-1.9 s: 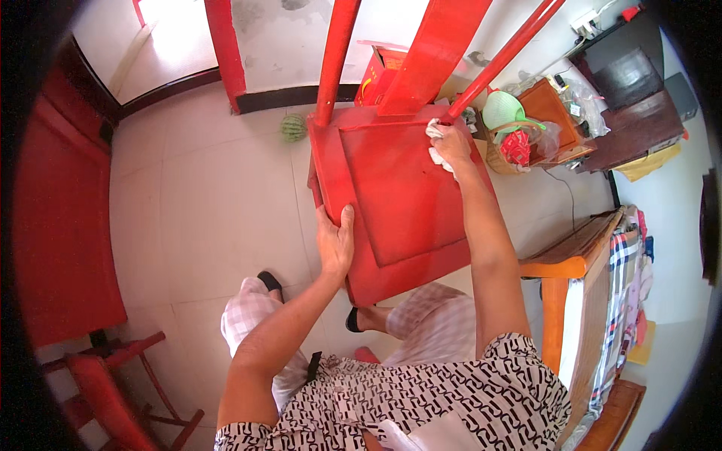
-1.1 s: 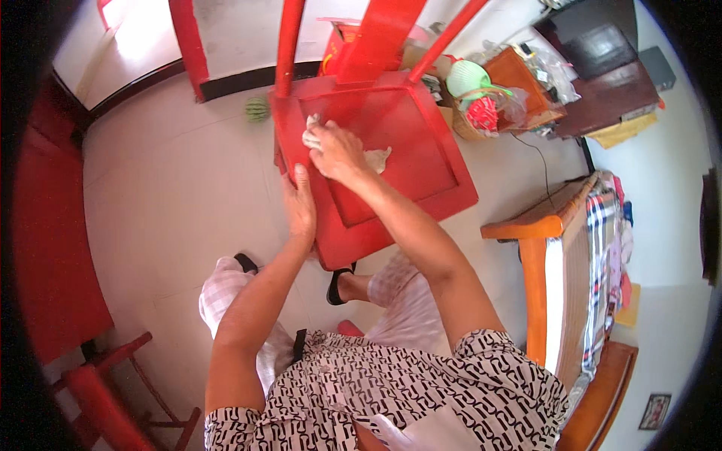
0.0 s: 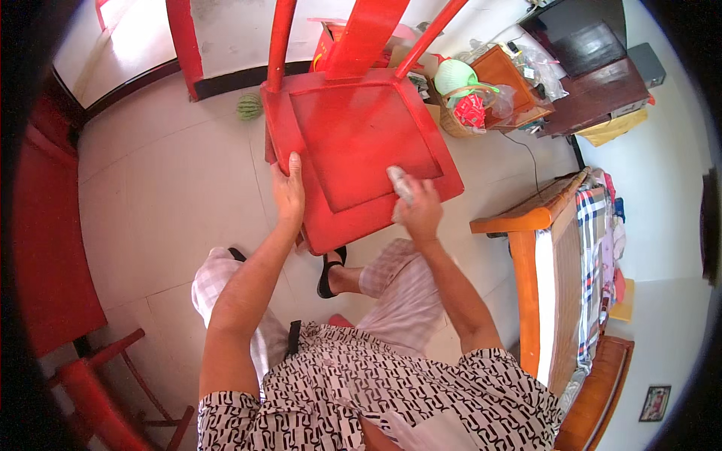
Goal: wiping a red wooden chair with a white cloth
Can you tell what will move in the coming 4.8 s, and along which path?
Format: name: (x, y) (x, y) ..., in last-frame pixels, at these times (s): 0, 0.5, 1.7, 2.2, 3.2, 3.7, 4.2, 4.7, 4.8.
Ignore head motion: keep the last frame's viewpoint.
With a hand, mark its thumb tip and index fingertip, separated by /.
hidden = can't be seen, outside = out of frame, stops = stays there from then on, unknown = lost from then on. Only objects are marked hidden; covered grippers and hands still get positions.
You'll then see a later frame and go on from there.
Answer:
red wooden high-back chair: (359, 138) (355, 135) (359, 132) (353, 134) (341, 147) (338, 147) (346, 148) (347, 153) (344, 154)
white cloth: (400, 186) (418, 166) (434, 159) (432, 160) (402, 189) (408, 191) (399, 119) (398, 116) (403, 121)
left hand: (295, 153)/(281, 158) (294, 157)/(283, 157) (297, 161)/(289, 172) (295, 163)/(289, 172) (260, 166)/(274, 170) (288, 170)/(263, 135) (297, 175)/(278, 141) (289, 172)/(274, 142) (285, 171)/(271, 141)
right hand: (402, 200)/(408, 177) (421, 178)/(426, 157) (432, 166)/(440, 149) (433, 165)/(442, 149) (406, 197)/(413, 177) (414, 196)/(416, 176) (400, 99)/(401, 100) (402, 112)/(404, 109) (407, 121)/(409, 118)

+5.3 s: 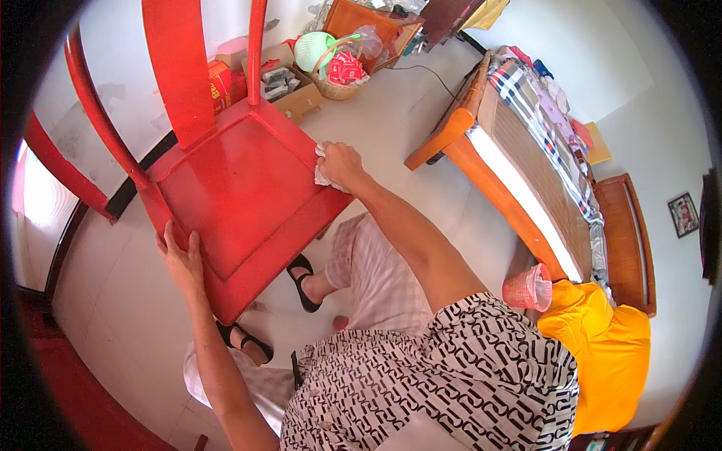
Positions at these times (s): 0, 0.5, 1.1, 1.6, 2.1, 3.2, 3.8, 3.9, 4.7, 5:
red wooden high-back chair: (231, 186) (233, 182) (225, 179) (213, 175) (205, 176) (208, 174) (221, 196) (224, 188) (224, 169) (224, 186)
white cloth: (322, 169) (326, 182) (299, 197) (296, 197) (289, 197) (293, 195) (276, 221) (248, 253) (258, 222) (263, 218)
left hand: (193, 233)/(169, 219) (189, 225)/(168, 214) (170, 229)/(157, 222) (164, 234)/(156, 237) (157, 235)/(150, 236) (156, 236)/(151, 241) (169, 246)/(162, 249) (168, 245)/(160, 249) (171, 236)/(162, 240) (174, 242)/(165, 246)
right hand: (322, 160)/(327, 152) (328, 188)/(332, 166) (306, 213)/(303, 189) (297, 209)/(295, 190) (287, 207)/(288, 191) (290, 207)/(289, 192) (282, 228)/(274, 213) (257, 256)/(246, 240) (264, 234)/(251, 213) (272, 228)/(262, 206)

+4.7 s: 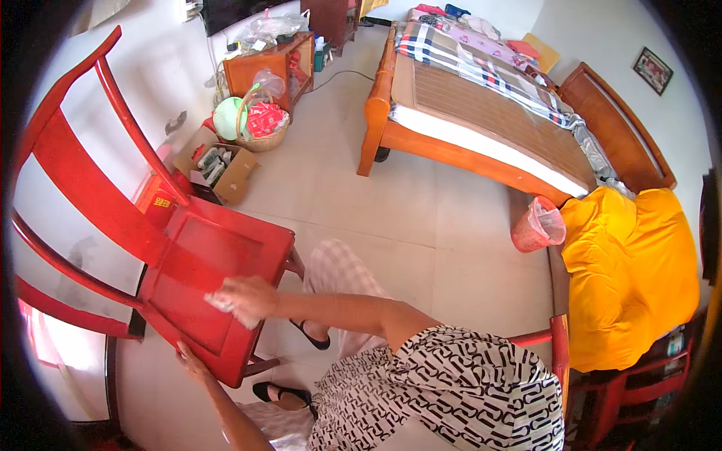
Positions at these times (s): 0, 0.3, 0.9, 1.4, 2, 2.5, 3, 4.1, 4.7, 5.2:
red wooden high-back chair: (194, 268) (200, 282) (194, 282) (191, 299) (200, 289) (195, 286) (192, 290) (191, 289) (197, 284) (198, 286)
white cloth: (228, 306) (232, 300) (246, 298) (207, 284) (167, 302) (199, 242) (211, 221) (217, 220) (278, 225) (266, 225)
left hand: (178, 342)/(177, 347) (184, 346)/(181, 351) (179, 344)/(187, 349) (181, 340)/(188, 345) stops
right hand: (237, 312)/(218, 301) (243, 303)/(225, 291) (252, 295)/(232, 285) (190, 274)/(179, 267) (164, 299)/(152, 296) (190, 238)/(180, 237) (202, 214)/(203, 211) (208, 217)/(199, 211) (269, 214)/(261, 208) (257, 217)/(249, 209)

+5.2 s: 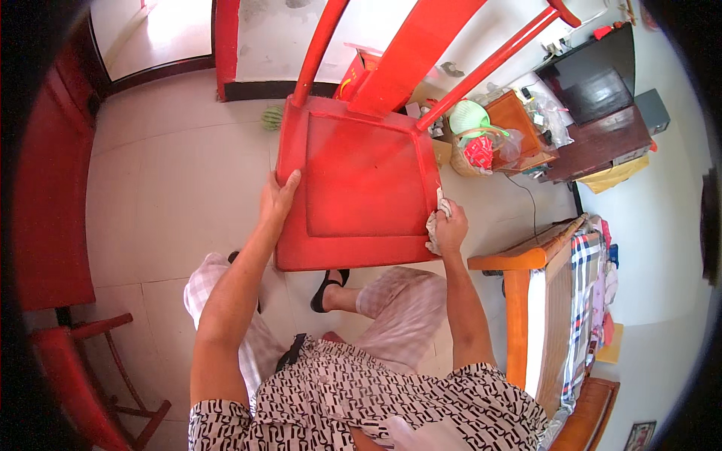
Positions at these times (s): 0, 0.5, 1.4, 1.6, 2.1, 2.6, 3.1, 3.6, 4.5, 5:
white cloth: (437, 221) (435, 177) (393, 147) (397, 151) (321, 136) (283, 171) (339, 247) (429, 226) (426, 214) (424, 212)
left hand: (298, 170)/(281, 171) (301, 175)/(281, 175) (303, 179)/(282, 180) (308, 176)/(287, 177) (305, 175)/(288, 180) (259, 165)/(283, 173) (294, 163)/(284, 158) (306, 177)/(291, 156) (296, 177)/(266, 149) (293, 172)/(264, 143)
right hand: (442, 211)/(445, 199) (437, 159)/(446, 152) (390, 124)/(398, 121) (389, 121)/(392, 120) (311, 111)/(313, 108) (282, 167)/(280, 153) (344, 260)/(335, 244) (429, 230)/(440, 215) (429, 217)/(439, 214) (429, 213)/(435, 210)

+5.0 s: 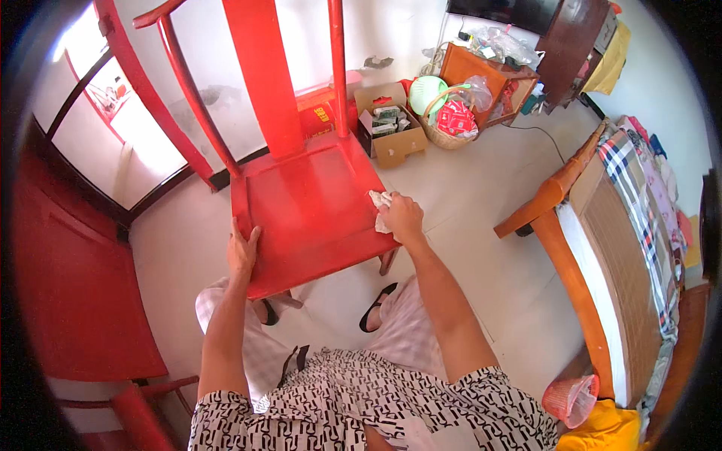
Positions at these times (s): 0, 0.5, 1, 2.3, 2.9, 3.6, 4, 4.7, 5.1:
red wooden high-back chair: (305, 201) (299, 209) (287, 230) (299, 230) (296, 228) stops
white cloth: (381, 207) (377, 229) (359, 282) (371, 191) (349, 177) (331, 176) (326, 185) (336, 180) (327, 187)
left hand: (257, 228)/(232, 217) (247, 236)/(226, 220) (235, 247)/(220, 229) (242, 248)/(225, 229) (245, 244)/(227, 226) stops
right hand: (384, 206)/(393, 200) (376, 230)/(386, 227) (362, 284)/(373, 271) (369, 180)/(372, 172) (354, 183)/(356, 178) (330, 175)/(329, 168) (328, 187)/(319, 174) (302, 184)/(296, 176) (323, 180)/(318, 170)

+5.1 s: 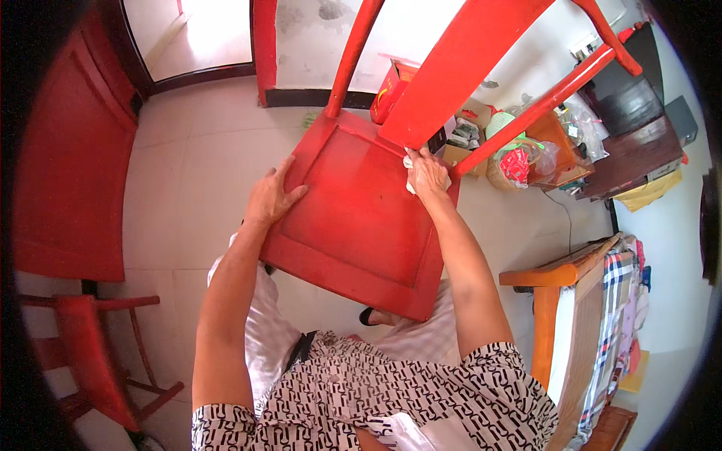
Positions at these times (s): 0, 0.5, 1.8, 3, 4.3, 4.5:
red wooden high-back chair: (363, 197) (368, 197) (370, 195) (373, 187) stops
white cloth: (411, 171) (423, 184) (441, 199) (434, 231) (428, 225) (428, 225)
right hand: (411, 163)/(411, 150) (428, 180)/(430, 166) (446, 196)/(454, 184) (438, 229)/(446, 221) (427, 224)/(439, 214) (428, 224)/(439, 216)

